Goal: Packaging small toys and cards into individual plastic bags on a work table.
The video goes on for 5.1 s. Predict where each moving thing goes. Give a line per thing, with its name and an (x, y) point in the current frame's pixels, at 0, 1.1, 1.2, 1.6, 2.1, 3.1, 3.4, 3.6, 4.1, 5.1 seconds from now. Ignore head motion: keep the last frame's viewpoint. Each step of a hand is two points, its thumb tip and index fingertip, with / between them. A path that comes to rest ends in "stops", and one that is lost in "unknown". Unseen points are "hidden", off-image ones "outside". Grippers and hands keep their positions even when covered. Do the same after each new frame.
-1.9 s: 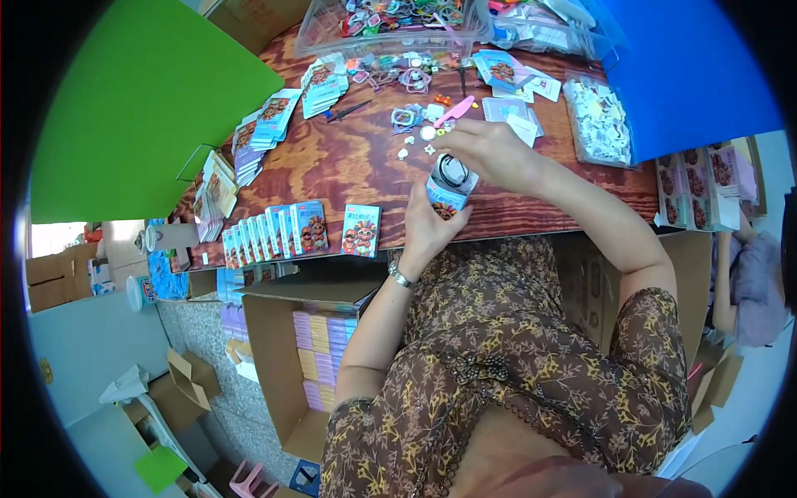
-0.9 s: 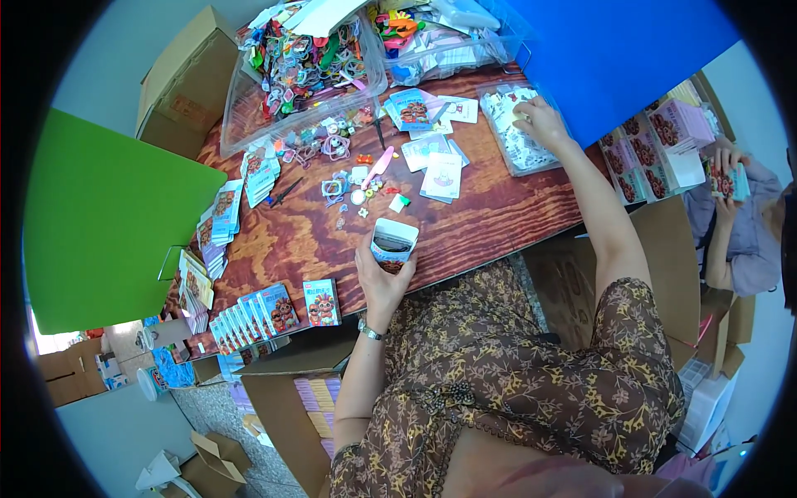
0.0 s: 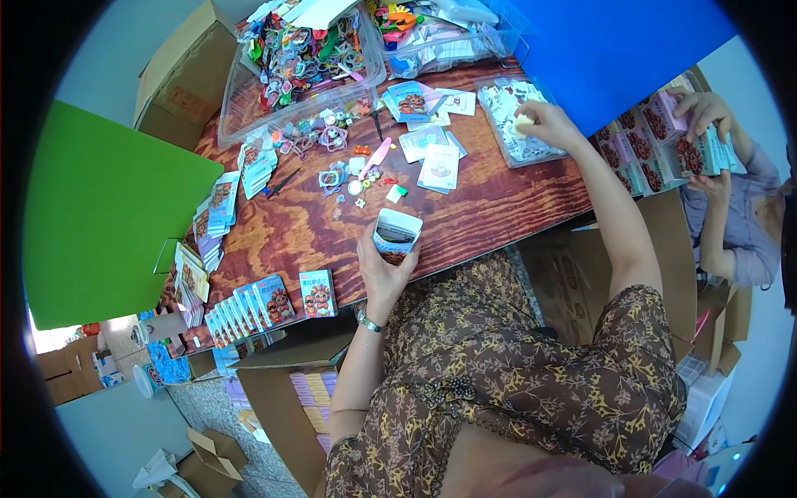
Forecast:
blue cartoon toy box: (396, 237) (390, 225) (385, 224) (376, 233) (391, 243) (386, 253) (385, 252) (386, 253) (385, 257) (299, 281)
blue cartoon toy box: (318, 294) (318, 294) (318, 294) (318, 294) (318, 294) (318, 294) (318, 294) (318, 294) (318, 294) (281, 286)
small yellow packet: (524, 122) (385, 221) (390, 220) hidden hidden hidden hidden hidden hidden hidden
left hand: (413, 248)/(378, 223) (415, 228)/(364, 209) (414, 226)/(355, 212) (410, 236)/(350, 224) (399, 256)/(380, 243) (396, 261)/(378, 253) (396, 259)/(377, 250) (394, 260)/(383, 252) (391, 263)/(385, 253) (306, 298)/(282, 286)
right hand: (518, 127)/(520, 116) (400, 223)/(378, 204) (410, 217)/(391, 199) (405, 238)/(395, 219) (418, 244)/(409, 235) (406, 250)/(399, 245) (411, 249)/(396, 248) (416, 257)/(397, 257) (416, 259)/(394, 255) (315, 281)/(296, 266)

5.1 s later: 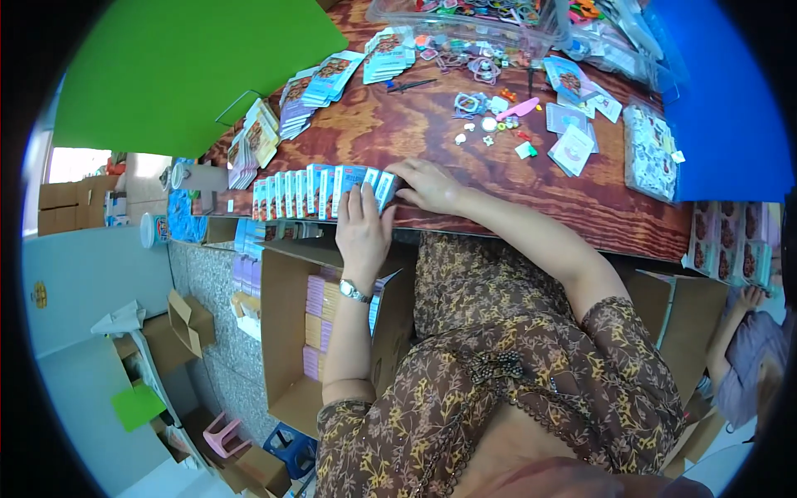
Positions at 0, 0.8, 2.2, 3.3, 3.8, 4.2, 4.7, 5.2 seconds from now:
blue cartoon toy box: (386, 189) (371, 193) (373, 202) stops
blue cartoon toy box: (369, 186) (346, 189) (356, 200) stops
blue cartoon toy box: (567, 78) (567, 78) (495, 167) (495, 177) (496, 194) (472, 193) (469, 184) (477, 161)
pale printed card: (572, 149) (572, 149) (572, 149) (542, 152) (510, 182) hidden hidden hidden
small toy with pale loop: (467, 103) (467, 103) (467, 103) (467, 103) (467, 103) (465, 106) (479, 102) (483, 107)
left hand: (383, 209)/(365, 186) (386, 218)/(360, 192) (532, 189)/(514, 156) (512, 198)/(479, 168) (495, 215)/(478, 180) (477, 214)/(450, 180) (476, 207)/(443, 175) (490, 191)/(454, 160)
right hand: (397, 196)/(384, 173) (358, 174)/(357, 167) (529, 203)/(531, 167) (578, 149)/(578, 142) (521, 209)/(514, 196) (471, 105)/(470, 94) (475, 98)/(466, 80) (496, 109)/(480, 92)

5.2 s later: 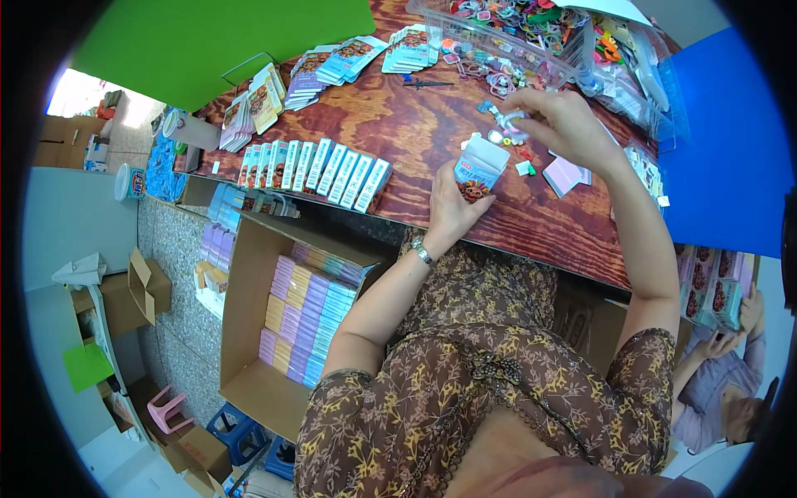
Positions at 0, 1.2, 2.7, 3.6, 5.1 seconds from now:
blue cartoon toy box: (478, 169) (485, 172) (492, 205) hidden (492, 202)
small yellow packet: hidden hidden hidden (635, 209) (642, 189)
left hand: (488, 199)/(460, 163) (506, 200)/(461, 150) (500, 228)/(492, 184) unknown
right hand: (519, 123)/(509, 103) (514, 186)/(516, 162) (641, 188)/(643, 185) (629, 210)/(635, 197) (632, 186)/(637, 186)

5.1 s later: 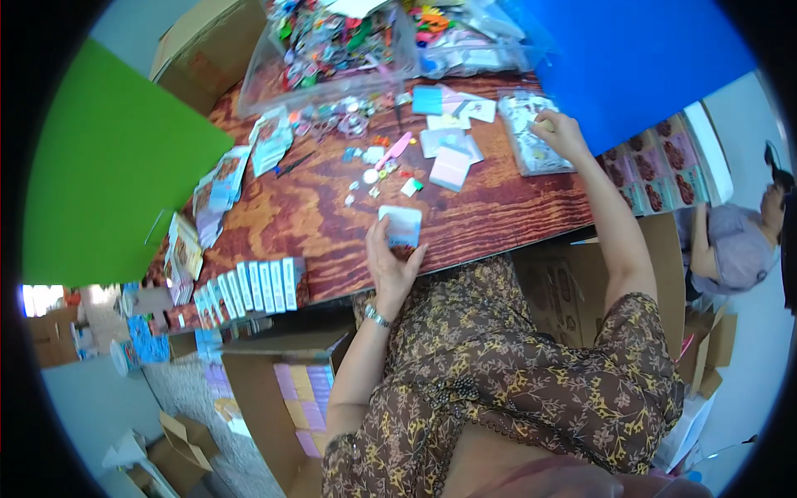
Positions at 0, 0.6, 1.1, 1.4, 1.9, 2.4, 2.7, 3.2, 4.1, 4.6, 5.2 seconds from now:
blue cartoon toy box: (401, 232) (410, 215) (416, 222) (417, 226) (416, 228) (414, 228) (418, 226) (419, 221) (412, 233) (415, 235) (391, 240)
small yellow packet: (543, 126) (403, 220) (410, 225) hidden hidden hidden hidden hidden hidden hidden hidden
left hand: (423, 246)/(384, 217) (426, 233)/(379, 207) (426, 242)/(390, 219) (436, 253)/(402, 228) (430, 240)/(380, 220) (430, 242)/(384, 219) (429, 241)/(385, 217) (430, 241)/(384, 212) (425, 249)/(375, 208) (424, 255)/(385, 210) (402, 258)/(374, 222)
right hand: (531, 130)/(537, 126) (415, 229)/(395, 208) (429, 232)/(419, 220) (424, 224)/(413, 214) (421, 231)/(413, 222) (424, 245)/(408, 232) (430, 244)/(411, 234) (432, 229)/(406, 216) (432, 233)/(411, 227) (434, 232)/(415, 227) (419, 243)/(408, 234)

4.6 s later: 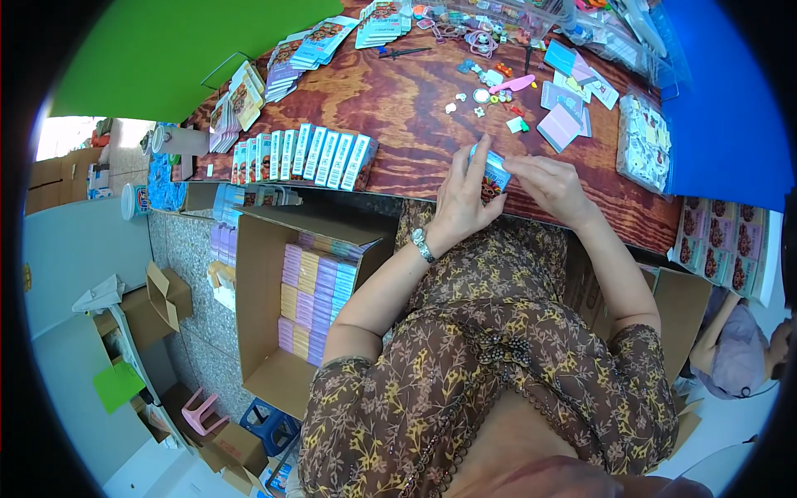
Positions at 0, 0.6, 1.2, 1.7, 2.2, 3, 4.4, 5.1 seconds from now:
blue cartoon toy box: (359, 163) (359, 163) (359, 163) (359, 163) (388, 131) (312, 109) (304, 106) (304, 106)
blue cartoon toy box: (340, 161) (340, 161) (340, 161) (344, 160) (374, 129) (299, 111) (291, 109) (291, 109)
blue cartoon toy box: (493, 174) (474, 165) (377, 154) (375, 161) (396, 130) (321, 104) stops
pair of blue cartoon toy boxes: (321, 156) (321, 156) (321, 156) (326, 150) (349, 116) (282, 112) (276, 111) (276, 111)
stack of flat purple cartons: (284, 66) (284, 66) (284, 66) (284, 66) (284, 66) (284, 66) (298, 63) (306, 14)
stack of flat blue cartons: (323, 41) (323, 41) (323, 41) (323, 41) (323, 41) (323, 41) (344, 40) hidden
left hand: (499, 197)/(486, 135) (475, 190)/(468, 142) (388, 169)/(395, 134) (330, 165)/(311, 149) (358, 130)/(334, 104) (281, 107)/(274, 110) (304, 75)/(278, 74) (308, 30)/(292, 19)
right hand: (521, 179)/(508, 165) (502, 183)/(496, 169) (456, 167)/(445, 155) (402, 180)/(402, 141) (404, 148)/(417, 107) (333, 119)/(337, 84) (350, 65)/(338, 55) (338, 30)/outside

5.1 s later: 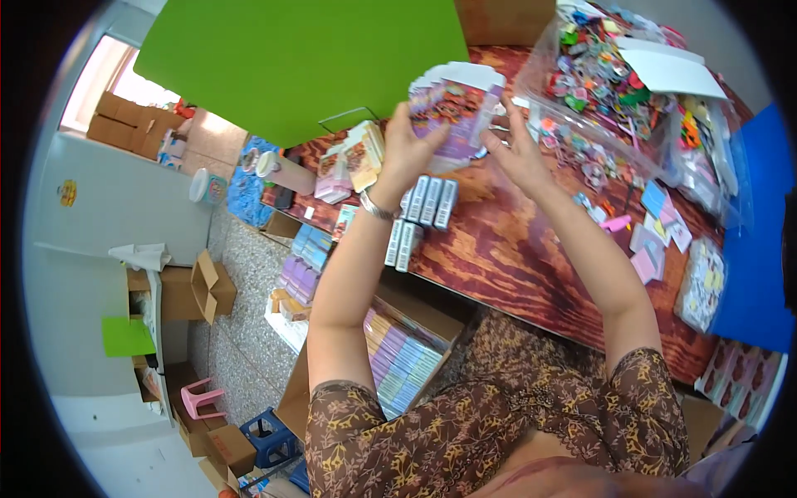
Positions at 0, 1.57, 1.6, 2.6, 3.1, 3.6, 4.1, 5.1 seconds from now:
stack of flat purple cartons: (453, 115) (544, 264) (544, 264) (544, 264) (544, 264) (544, 264) (544, 264) (543, 255)
purple cartoon toy box: hidden (574, 270) (574, 270) (593, 289) (595, 293) (595, 296) (600, 299) (658, 301)
left hand: (447, 127)/(431, 107) (597, 294)/(566, 246) (597, 294)/(566, 247) (598, 308)/(597, 276) (591, 310)/(598, 273) (584, 308)/(595, 271) (593, 304)/(597, 268) (542, 258)/(516, 227)
right hand: (477, 138)/(491, 100) (592, 296)/(593, 282) (591, 298)/(591, 281) (605, 301)/(604, 286) (607, 302)/(607, 286) (607, 311)/(610, 292) (606, 317)/(616, 293) (567, 259)/(575, 241)

